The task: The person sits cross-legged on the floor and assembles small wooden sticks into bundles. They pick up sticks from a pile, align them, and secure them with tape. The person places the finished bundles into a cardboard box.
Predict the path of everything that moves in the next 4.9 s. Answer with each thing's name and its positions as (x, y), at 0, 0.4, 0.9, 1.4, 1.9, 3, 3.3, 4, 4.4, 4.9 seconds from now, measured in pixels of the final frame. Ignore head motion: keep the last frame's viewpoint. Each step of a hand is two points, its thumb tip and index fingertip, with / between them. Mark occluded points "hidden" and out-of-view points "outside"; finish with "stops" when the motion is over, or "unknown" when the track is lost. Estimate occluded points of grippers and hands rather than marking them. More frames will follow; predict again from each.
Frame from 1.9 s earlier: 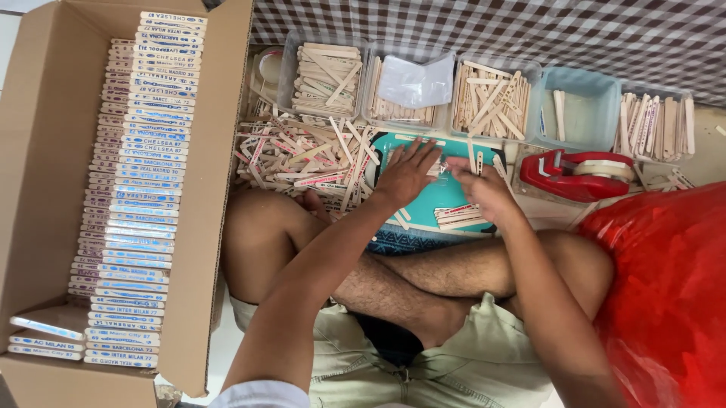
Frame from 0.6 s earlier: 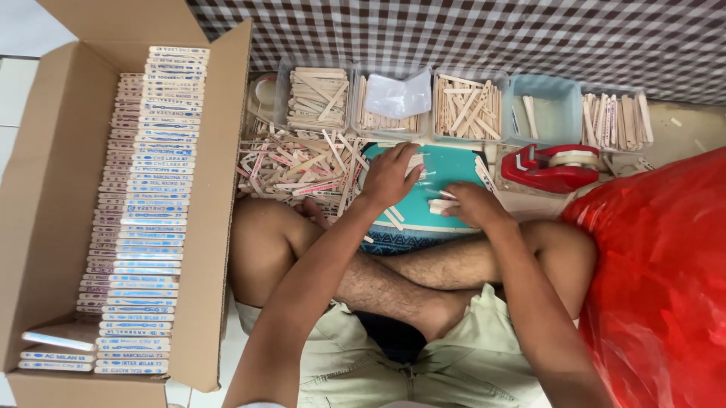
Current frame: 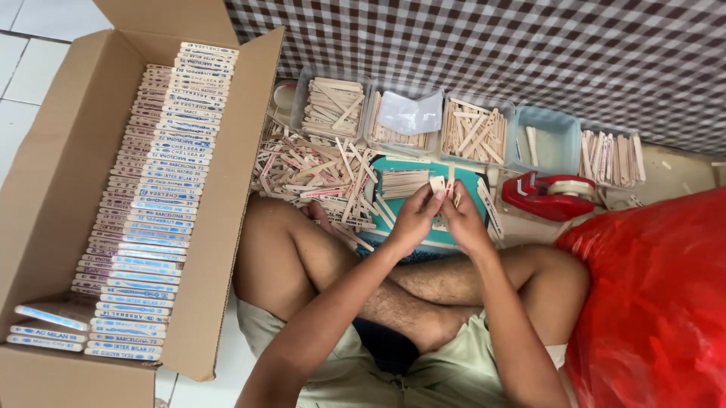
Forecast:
small bunch of printed wooden sticks: (440, 188) (432, 187) (421, 186) (428, 182) (422, 189) (425, 194) (425, 194) (422, 187) (416, 189) (425, 199)
left hand: (441, 192)/(441, 185) (428, 182)/(440, 183) (414, 174)/(426, 173) (428, 180)/(433, 172) (425, 180)/(431, 175) (425, 183)/(426, 180) (427, 185)/(423, 175) (425, 178)/(428, 173) (416, 178)/(422, 174) (433, 189)/(433, 185)
right hand: (443, 195)/(438, 192) (438, 196)/(435, 197) (462, 185)/(464, 185) (426, 197)/(429, 199) (449, 188)/(439, 196) (460, 183)/(445, 178) (442, 191)/(446, 177) (439, 191)/(432, 185) (465, 185)/(475, 178) (435, 193)/(438, 179)

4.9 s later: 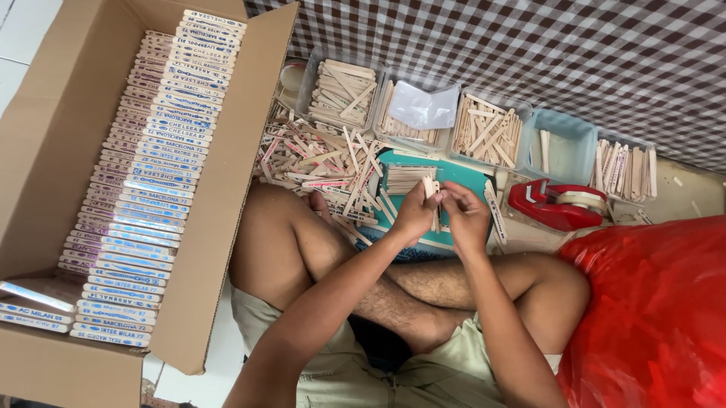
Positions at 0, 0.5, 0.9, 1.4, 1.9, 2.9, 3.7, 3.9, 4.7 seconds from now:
small bunch of printed wooden sticks: (432, 199) (426, 180) (425, 190) (432, 205) (426, 193) (428, 199) (423, 199) (427, 198) (456, 192)
single wooden stick: (447, 229) (451, 235) (450, 226) (443, 197) hidden hidden hidden hidden hidden
left hand: (441, 190)/(441, 186) (431, 182)/(435, 181) (433, 191)/(437, 190) (436, 197)/(438, 193) (440, 190)/(439, 192) (443, 188)/(445, 193) (437, 191)/(440, 195) (440, 189)/(442, 192) (420, 195)/(428, 172)
right hand: (443, 194)/(447, 180) (454, 238)/(453, 231) (455, 232)/(454, 226) (445, 203)/(451, 198) (434, 217)/(437, 196) (440, 220)/(444, 198) (432, 215)/(438, 201) (432, 213)/(436, 202) (458, 198)/(465, 192)

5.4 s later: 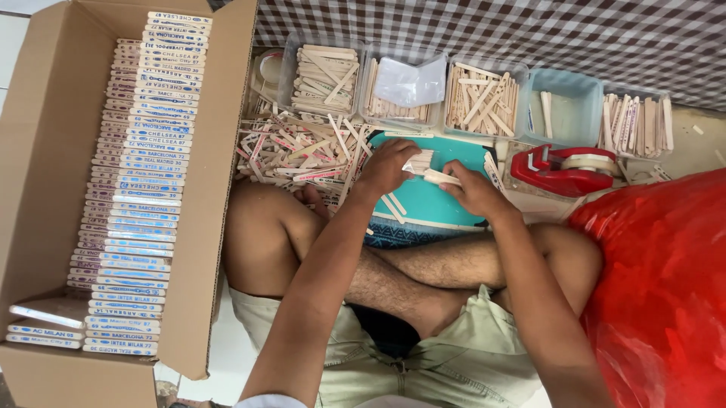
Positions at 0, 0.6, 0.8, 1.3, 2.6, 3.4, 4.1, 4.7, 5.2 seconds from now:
row of wooden sticks in clear wrapper: (413, 162) (414, 163) (414, 164) (414, 165) (424, 167) (429, 170) (430, 169) (425, 172) (425, 177)
wooden stick with blue print: (547, 113) (547, 113) (547, 113) (547, 113) (547, 113) (547, 113) (546, 115) (544, 105) (444, 165)
left hand: (409, 175)/(419, 153) (413, 181)/(421, 154) (420, 181)/(422, 152) (426, 184)/(431, 151) (437, 191)/(433, 148) (442, 187)/(443, 154) (442, 186)/(444, 154) (455, 184)/(454, 157) (446, 165)/(447, 158)
right hand: (446, 185)/(446, 176) (441, 183)/(442, 174) (439, 186)/(441, 177) (440, 191)/(434, 169) (456, 160)/(452, 151) (514, 140)/(514, 140) (552, 114)/(560, 114) (517, 127)/(519, 122) (453, 170)/(457, 165)

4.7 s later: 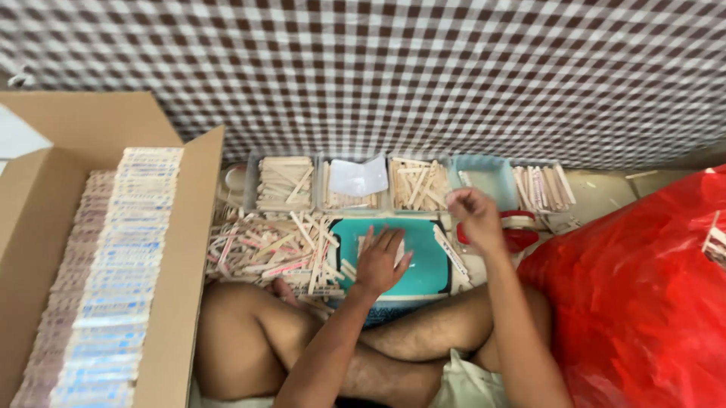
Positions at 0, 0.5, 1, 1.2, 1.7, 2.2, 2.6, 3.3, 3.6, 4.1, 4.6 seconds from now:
wooden stick with blue print: (463, 184) (397, 241) (414, 258) (411, 263) (411, 267) (420, 265) (414, 265) (408, 264) (403, 265) (401, 263) (397, 253)
left hand: (410, 255)/(405, 232) (399, 240)/(399, 234) (389, 268)/(390, 241) (386, 268)/(390, 241) (392, 269)/(390, 242) (395, 268)/(386, 236) (392, 268)/(386, 235) (395, 268)/(385, 234) (396, 269)/(386, 234) (398, 266)/(386, 233) (398, 235)/(409, 227)
right hand: (448, 202)/(448, 198) (405, 244)/(408, 239) (422, 260)/(417, 254) (416, 265)/(412, 260) (414, 271)/(410, 267) (436, 263)/(435, 257) (425, 267)/(419, 260) (420, 266)/(416, 261) (415, 263)/(405, 253) (404, 263)/(408, 247) (395, 254)/(398, 248)

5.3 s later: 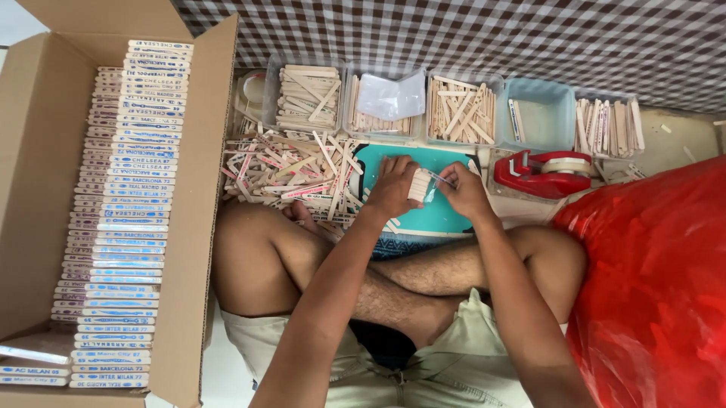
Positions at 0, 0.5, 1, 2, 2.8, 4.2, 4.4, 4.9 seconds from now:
row of wooden sticks in clear wrapper: (412, 184) (411, 186) (411, 188) (411, 194) (408, 190) (390, 187) stops
wooden stick with blue print: (439, 178) (442, 175) (433, 173) (475, 184) hidden (425, 175) (436, 201) (430, 194)
left hand: (422, 204)/(418, 169) (425, 208)/(419, 171) (425, 211)/(425, 174) (420, 180)/(414, 180) (403, 175)/(406, 161) (434, 180)/(430, 162) (430, 179)/(432, 165) (424, 174)/(424, 157)
right hand: (440, 184)/(442, 177) (454, 178)/(459, 172) (442, 175)/(439, 164) (474, 189)/(476, 182) (479, 190)/(480, 184) (435, 195)/(434, 189) (464, 182)/(463, 177) (435, 187)/(431, 179)

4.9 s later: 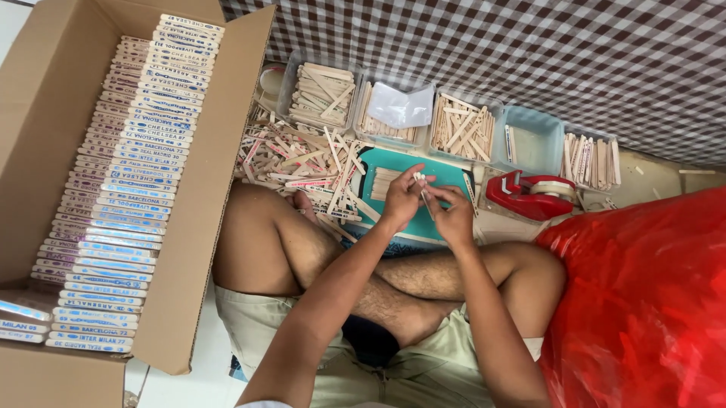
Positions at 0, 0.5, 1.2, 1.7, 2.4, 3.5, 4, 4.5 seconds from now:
row of wooden sticks in clear wrapper: (389, 185) (389, 185) (389, 185) (393, 188) (402, 180) (402, 170) stops
wooden stick with blue print: (425, 198) (465, 191) (437, 185) (432, 195) (422, 200) (425, 192) stops
left hand: (422, 179)/(423, 164) (448, 195)/(446, 172) (436, 173)/(437, 162) (413, 180)/(414, 166) (416, 189)/(412, 167) stops
right hand: (432, 191)/(429, 184) (467, 187)/(470, 182) (443, 189)/(439, 184) (434, 194)/(436, 193) (424, 204)/(423, 197) (426, 192)/(425, 188) stops

